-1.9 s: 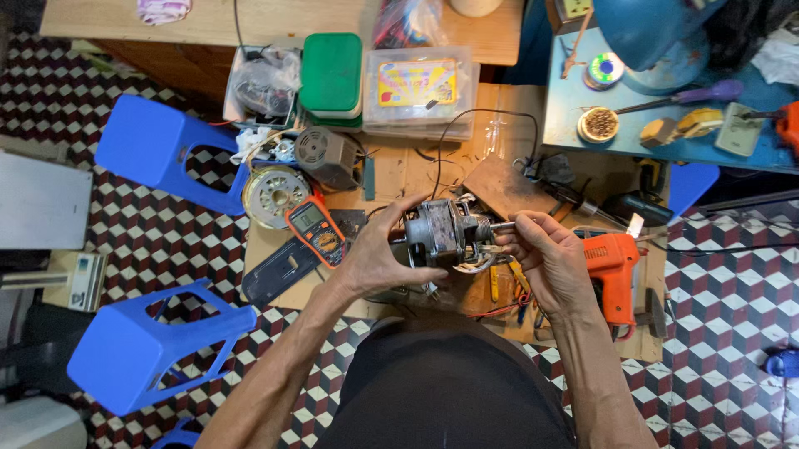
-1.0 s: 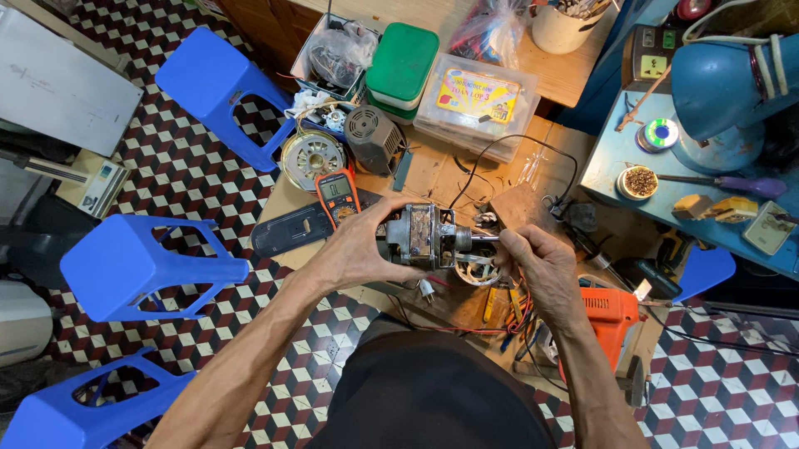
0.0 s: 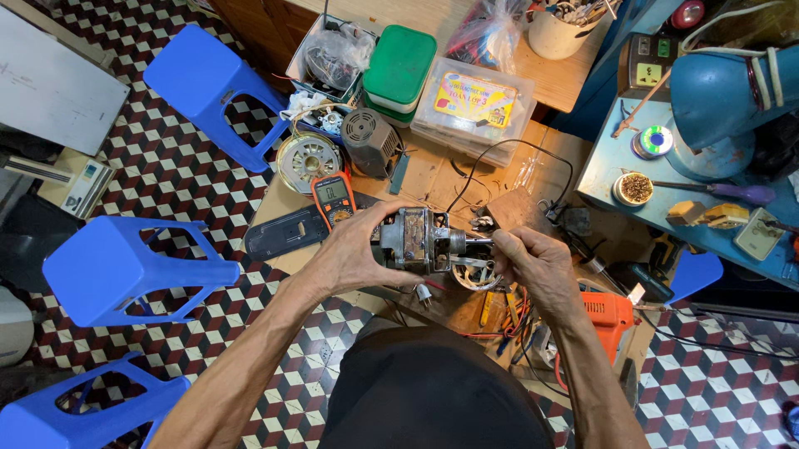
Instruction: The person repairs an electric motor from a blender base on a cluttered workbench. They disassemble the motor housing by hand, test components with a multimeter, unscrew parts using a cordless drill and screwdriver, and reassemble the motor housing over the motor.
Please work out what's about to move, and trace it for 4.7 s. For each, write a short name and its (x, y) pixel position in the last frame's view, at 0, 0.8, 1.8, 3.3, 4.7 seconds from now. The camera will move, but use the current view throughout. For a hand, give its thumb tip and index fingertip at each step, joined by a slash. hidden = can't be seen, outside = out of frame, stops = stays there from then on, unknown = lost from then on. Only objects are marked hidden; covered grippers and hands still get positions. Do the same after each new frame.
right hand: (500, 236)/(495, 257) (508, 227)/(506, 255) (506, 227)/(503, 255) (512, 226)/(516, 256) (512, 215)/(508, 243)

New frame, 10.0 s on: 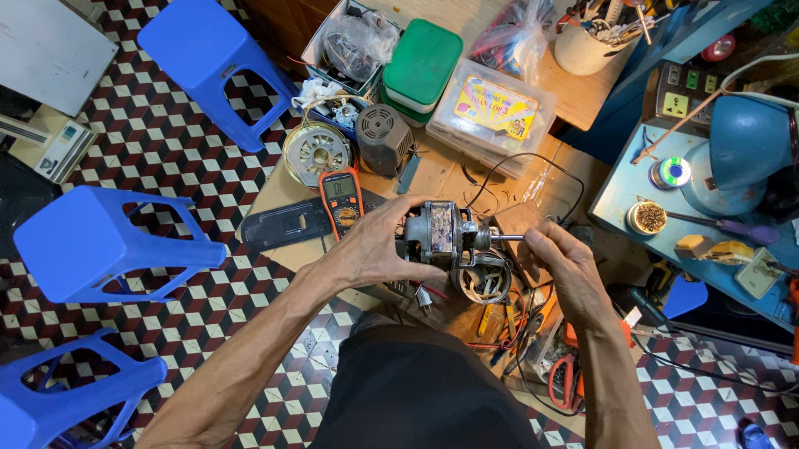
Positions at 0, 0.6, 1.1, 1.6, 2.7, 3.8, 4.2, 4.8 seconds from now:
grey metal electric motor: (442, 233) (443, 235) (448, 236) (448, 228) (444, 221) (471, 257) (471, 277) (485, 274)
dark blender base housing with green circuit board: hidden hidden hidden hidden (368, 273) (351, 258) (345, 252) (367, 294)
left hand: (438, 282)/(431, 200) (439, 282)/(430, 203) (443, 283)/(436, 204) (434, 278)/(438, 195) (444, 248)/(441, 188) (464, 289)/(482, 228) (456, 306)/(479, 246) (490, 304)/(490, 247)
right hand: (536, 235)/(529, 260) (561, 223)/(537, 253) (584, 221)/(542, 244) (432, 310)/(440, 275) (427, 295)/(446, 274) (430, 319)/(438, 302) (474, 303)/(487, 293) (485, 315)/(489, 299)

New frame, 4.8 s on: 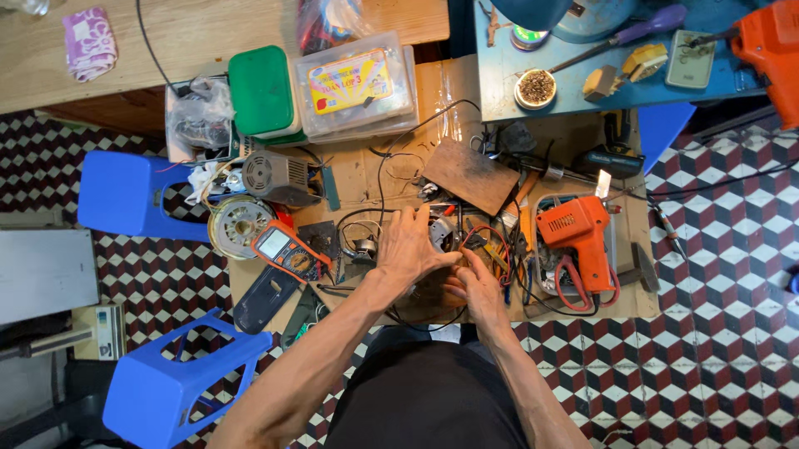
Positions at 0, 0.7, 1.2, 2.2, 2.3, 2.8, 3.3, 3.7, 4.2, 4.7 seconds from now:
left hand: (457, 259)/(427, 209) (441, 263)/(408, 192) (325, 282)/(289, 242) (316, 273)/(310, 238) (314, 275)/(303, 238) (309, 291)/(281, 254) (281, 325)/(256, 298) (280, 303)/(265, 275) (360, 255)/(363, 240) (419, 254)/(415, 236)
right hand: (461, 270)/(464, 250) (449, 266)/(439, 225) (458, 256)/(442, 221) (592, 331)/(616, 313) (605, 330)/(628, 313) (583, 260)/(617, 238) (573, 265)/(615, 236) (523, 306)/(559, 275) (488, 303)/(517, 273) (434, 275)/(470, 220)

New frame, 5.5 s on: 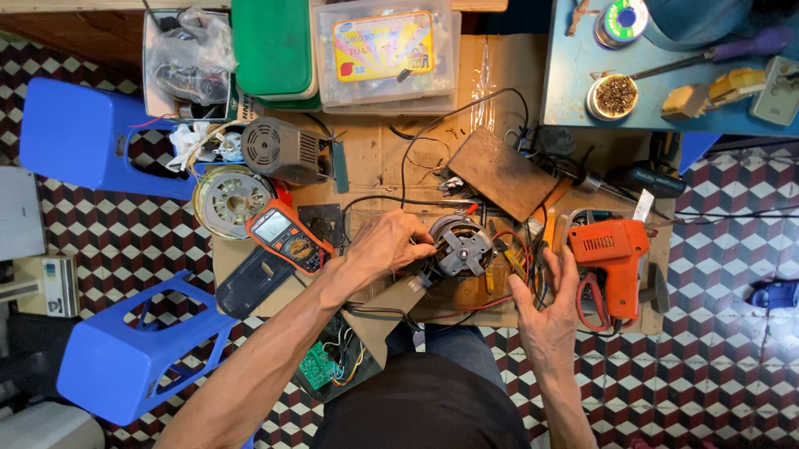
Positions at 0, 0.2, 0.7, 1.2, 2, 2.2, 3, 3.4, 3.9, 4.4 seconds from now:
grey metal electric motor: (459, 246) (458, 246) (457, 247) (469, 242) (478, 239) (476, 240) (469, 244) (469, 245) (467, 247) (462, 252)
left hand: (431, 252)/(427, 241) (427, 253)/(423, 242) (423, 251)/(422, 239) (310, 257)/(295, 223) (391, 371)/(336, 281) (398, 382)/(339, 278) (404, 378)/(347, 273) (402, 380)/(346, 273) (403, 379)/(348, 272) (391, 383)/(337, 276)
right hand: (512, 282)/(564, 247) (532, 283)/(578, 252) (527, 302)/(565, 273) (515, 316)/(551, 287) (464, 266)/(509, 224) (464, 266)/(507, 226) (460, 267)/(497, 225) (460, 267)/(500, 225) (459, 267)/(499, 226) (460, 272)/(510, 229)

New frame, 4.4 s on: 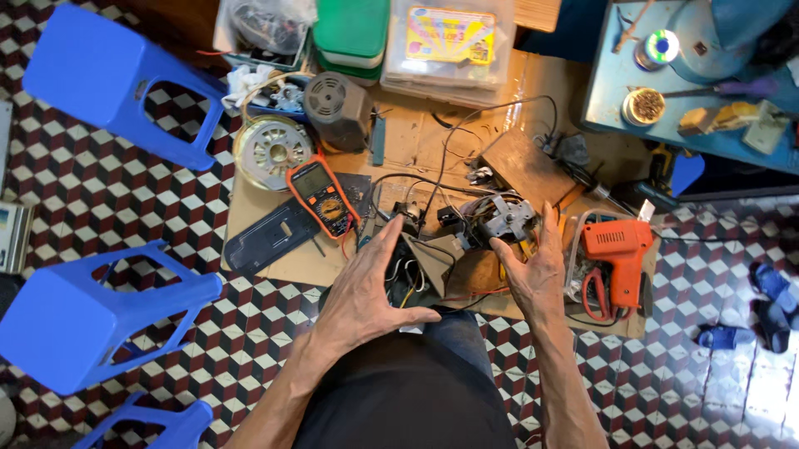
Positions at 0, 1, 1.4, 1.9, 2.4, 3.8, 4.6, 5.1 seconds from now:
black and yellow cordless drill: (648, 193) (648, 193) (648, 193) (648, 193) (648, 191) (760, 251) (698, 319) (681, 326)
left hand: (435, 324)/(395, 218) (511, 269)/(506, 217) (524, 249)/(523, 209) (448, 304)/(443, 296) (443, 357)/(425, 344) (599, 327)/(585, 303) (472, 204)/(481, 185) (466, 228)/(469, 211)
right hand: (495, 241)/(549, 204) (675, 306)/(665, 297) outside/(761, 232) (672, 184)/(660, 185) (635, 158)/(639, 148) (738, 289)/(690, 271) (653, 323)/(681, 301) (626, 340)/(655, 318)

